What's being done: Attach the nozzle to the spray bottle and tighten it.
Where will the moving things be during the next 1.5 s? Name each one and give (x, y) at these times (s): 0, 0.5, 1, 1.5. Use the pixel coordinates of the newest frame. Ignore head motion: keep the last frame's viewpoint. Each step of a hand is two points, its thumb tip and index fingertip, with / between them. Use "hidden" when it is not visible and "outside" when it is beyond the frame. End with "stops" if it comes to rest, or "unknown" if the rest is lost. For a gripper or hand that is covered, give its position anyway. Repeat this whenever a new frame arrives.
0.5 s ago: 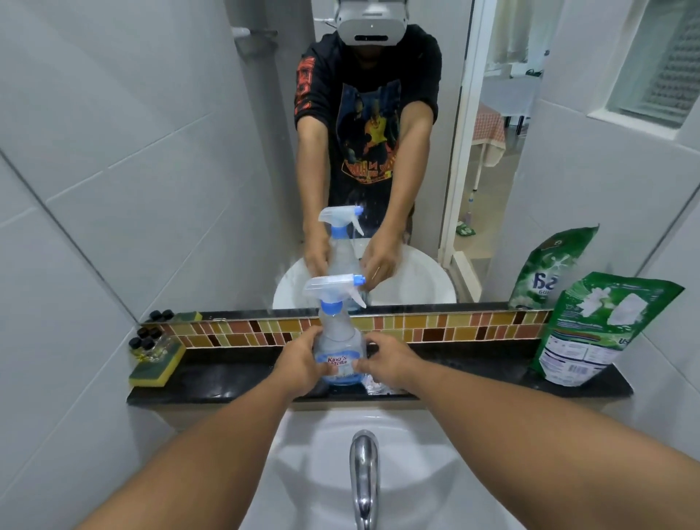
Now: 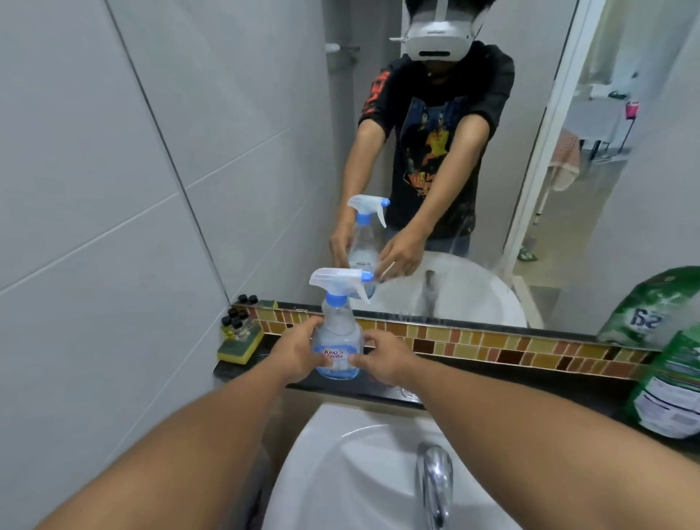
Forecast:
clear spray bottle with white and blue nozzle: (338, 332) (279, 333) (268, 334) (267, 333)
left hand: (334, 363)/(330, 326) (272, 361)/(271, 326) (262, 361)/(263, 327) (260, 359)/(259, 326)
right hand: (347, 357)/(352, 342) (285, 356)/(293, 342) (273, 354)/(284, 340) (274, 356)/(291, 337)

